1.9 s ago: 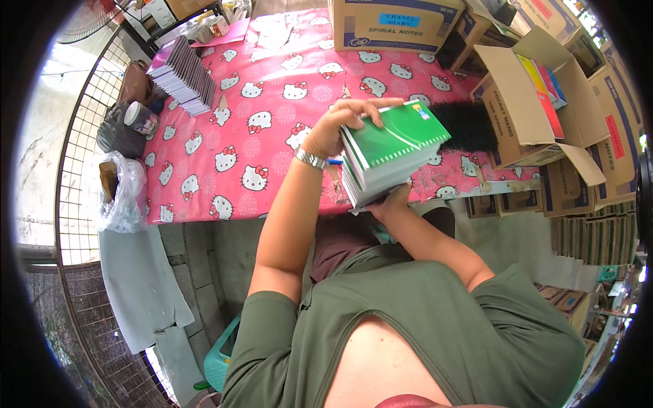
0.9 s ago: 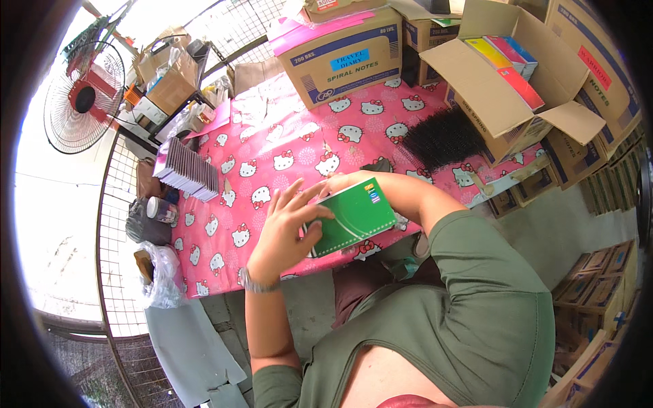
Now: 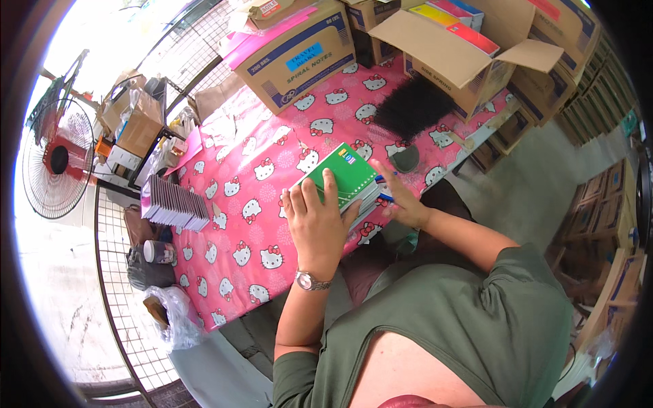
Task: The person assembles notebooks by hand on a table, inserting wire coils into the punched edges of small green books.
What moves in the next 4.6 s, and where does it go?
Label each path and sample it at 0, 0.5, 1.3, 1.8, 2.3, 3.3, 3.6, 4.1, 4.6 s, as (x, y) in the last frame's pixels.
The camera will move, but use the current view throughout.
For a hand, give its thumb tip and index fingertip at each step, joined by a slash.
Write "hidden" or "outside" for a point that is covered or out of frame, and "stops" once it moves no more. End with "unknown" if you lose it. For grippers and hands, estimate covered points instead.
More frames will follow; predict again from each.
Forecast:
small green notebook: (337, 177) (337, 177) (320, 175) (315, 186) (301, 185) (305, 184) (307, 188) (302, 190) (301, 187)
dark green rubber pad: (405, 159) (405, 159) (405, 159) (405, 159) (405, 159) (405, 159) (401, 157) (395, 155) (335, 132)
black wire coil: hidden hidden (381, 116) (376, 163) (353, 171) (360, 146) (364, 161) (388, 172) (367, 156)
left hand: (352, 202)/(323, 172) (343, 198)/(325, 175) (316, 175)/(313, 154) (323, 188)/(316, 170) (328, 181)/(324, 164) (330, 174)/(320, 156) (334, 178)/(323, 166) (334, 178)/(327, 167) (323, 178)/(301, 174)
right hand: (374, 202)/(373, 169) (375, 152)/(371, 139) (380, 104)/(372, 102) (372, 172)/(363, 130) (356, 196)/(341, 157) (350, 151)/(332, 142) (347, 146)/(335, 129) (383, 160)/(393, 152) (343, 114)/(317, 130)

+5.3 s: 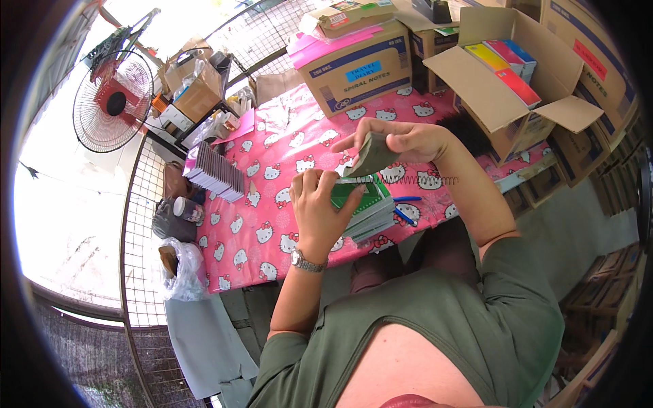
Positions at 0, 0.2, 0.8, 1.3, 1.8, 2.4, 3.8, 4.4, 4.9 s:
small green notebook: (336, 190) (334, 190) (339, 187) (339, 186) (344, 184) (329, 170) (285, 226) (307, 235) (307, 235)
small green notebook: hidden hidden hidden hidden hidden hidden (342, 202) (341, 195) (323, 192)
blue-handled pliers: (403, 207) (403, 207) (403, 207) (403, 207) (403, 207) (403, 207) (404, 180) (415, 198) (415, 198)
dark green rubber pad: (372, 155) (364, 160) (354, 162) (351, 147) (341, 162) (452, 181) stops
black wire coil: (406, 178) (392, 177) (375, 173) (376, 168) (357, 172) (333, 158) (271, 225) hidden hidden
black wire coil: hidden hidden hidden hidden hidden hidden hidden (423, 149) (389, 165)
left hand: (356, 190)/(337, 180) (354, 190)/(334, 180) (338, 186)/(326, 176) (333, 183)/(322, 174) (336, 181)/(323, 171) (311, 174)/(306, 169) (273, 237)/(273, 238) (358, 215)/(361, 201) (359, 183)/(342, 178)
right hand: (381, 151)/(354, 157) (369, 163)/(348, 168) (355, 160)/(344, 162) (343, 153)/(323, 158) (336, 161)/(329, 161) (427, 203)/(435, 185) (401, 190)/(404, 173) (424, 153)/(421, 146) (382, 168)/(373, 157)

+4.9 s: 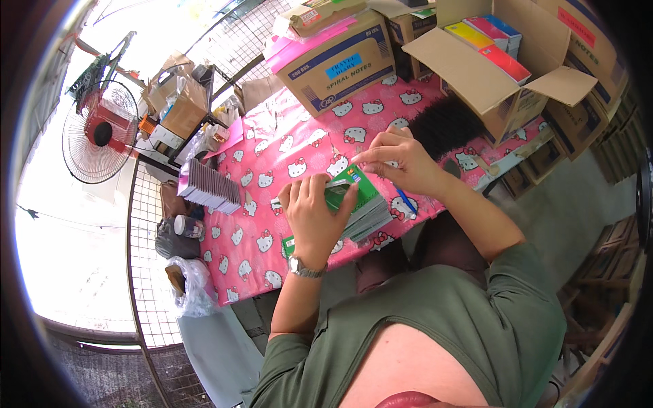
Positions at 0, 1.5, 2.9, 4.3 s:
small green notebook: (314, 195) (329, 192) (333, 191) (331, 166)
dark green rubber pad: (452, 169) (444, 178) (353, 166) (458, 143)
black wire coil: (375, 162) (394, 201) (371, 182) (321, 152)
left hand: (347, 184)/(328, 181) (349, 188)/(347, 181) (346, 189)/(325, 176) (311, 181)/(305, 177)
right hand: (369, 166)/(358, 156) (443, 193)/(443, 173) (355, 168)/(336, 173) (450, 149)/(459, 137)

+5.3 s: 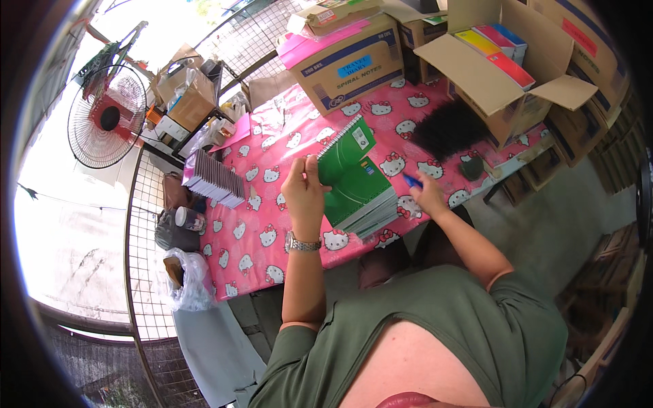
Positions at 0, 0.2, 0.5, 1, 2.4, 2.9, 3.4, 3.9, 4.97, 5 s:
small green notebook: (344, 151) (334, 154) (338, 154) (287, 167) (316, 253) stops
small green notebook: hidden hidden hidden (338, 200) (349, 183) (344, 187) (345, 187) (345, 181) (352, 195) (349, 196)
blue-handled pliers: (411, 181) (388, 158) (339, 191) (360, 177) (414, 199) stops
black wire coil: (336, 139) (323, 144) (331, 144) (286, 165) hidden (293, 254) stops
black wire coil: hidden hidden hidden hidden (389, 132) (386, 139) (386, 149) (382, 156) (398, 193) (398, 193)
left hand: (318, 161)/(311, 161) (313, 166)/(308, 169) (314, 174)/(309, 165) (269, 195)/(267, 184) (358, 211)/(352, 189) (346, 201)/(347, 181) (340, 183)/(336, 176) (345, 176)/(338, 168) (352, 189)/(349, 181) (350, 189)/(347, 180)
right hand: (409, 189)/(416, 170) (395, 184)/(396, 143) (356, 215)/(342, 170) (372, 188)/(355, 157) (392, 136)/(386, 128) (391, 147)/(382, 139) (384, 156)/(374, 145) (375, 160)/(367, 149) (449, 161)/(460, 152) (452, 169)/(461, 157)

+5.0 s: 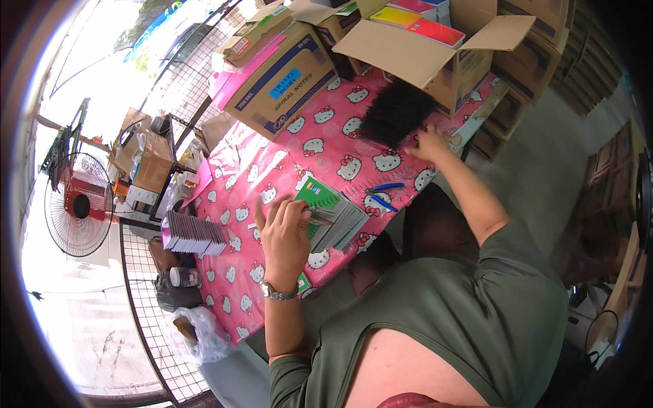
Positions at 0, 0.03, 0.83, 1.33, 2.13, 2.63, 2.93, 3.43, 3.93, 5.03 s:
small green notebook: (304, 217) (301, 219) (292, 220) (287, 216) (269, 194) (245, 216) (257, 207) (236, 237) (283, 284) (283, 284)
blue-handled pliers: (381, 194) (381, 194) (381, 194) (381, 194) (381, 194) (359, 168) (285, 231) (328, 170) (372, 200) (372, 200)
dark green rubber pad: (423, 144) (424, 146) (304, 190) (292, 176) (355, 168) (347, 176) stops
black wire coil: (352, 200) (353, 200) (336, 194) (320, 192) (282, 179) (280, 186) (285, 184) (231, 240) hidden hidden
black wire coil: hidden hidden hidden hidden hidden hidden hidden hidden (375, 134) (340, 148)
left hand: (305, 210)/(301, 203) (304, 211)/(299, 203) (295, 217)/(280, 208) (287, 210)/(278, 202) (273, 207)/(269, 202) (267, 208)/(263, 203) (273, 216)/(267, 208) (244, 257)/(239, 254) (270, 253)/(259, 249) (325, 221)/(321, 205)
right hand: (407, 144)/(417, 132) (413, 151)/(420, 135) (325, 186)/(304, 186) (308, 189)/(287, 190) (352, 178)/(349, 157) (365, 191)/(363, 157) (310, 241)/(286, 210) (341, 191)/(331, 162) (376, 148)/(374, 143) (336, 153)/(325, 146)

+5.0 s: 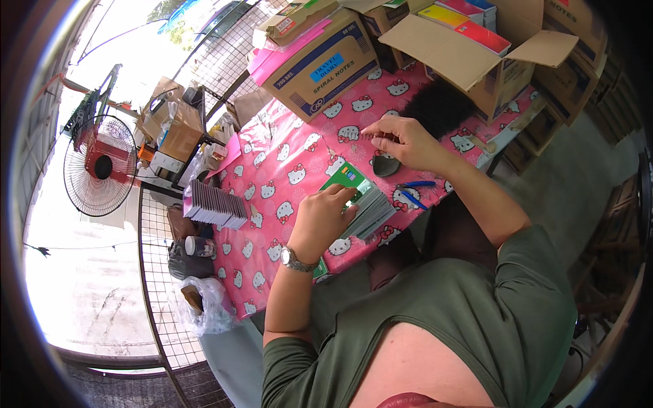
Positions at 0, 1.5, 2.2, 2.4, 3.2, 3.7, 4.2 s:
small green notebook: (341, 191) (337, 182) (326, 180) (319, 186) (316, 187) (313, 198) (318, 194)
dark green rubber pad: (386, 164) (386, 164) (386, 164) (386, 164) (386, 164) (386, 164) (379, 150)
black wire coil: (381, 138) (385, 170) (377, 147) (364, 176) (363, 165) (374, 186) (379, 186)
left hand: (356, 208)/(353, 192) (340, 192)/(346, 186) (317, 185)/(324, 157) (329, 183)/(330, 164) (337, 178)/(333, 167) (335, 193)/(329, 182) (336, 190)/(322, 182)
right hand: (376, 142)/(365, 134) (383, 186)/(373, 178) (372, 164)/(357, 146) (359, 188)/(352, 153) (355, 171)/(342, 162) (344, 150)/(339, 143) (359, 158)/(360, 147)

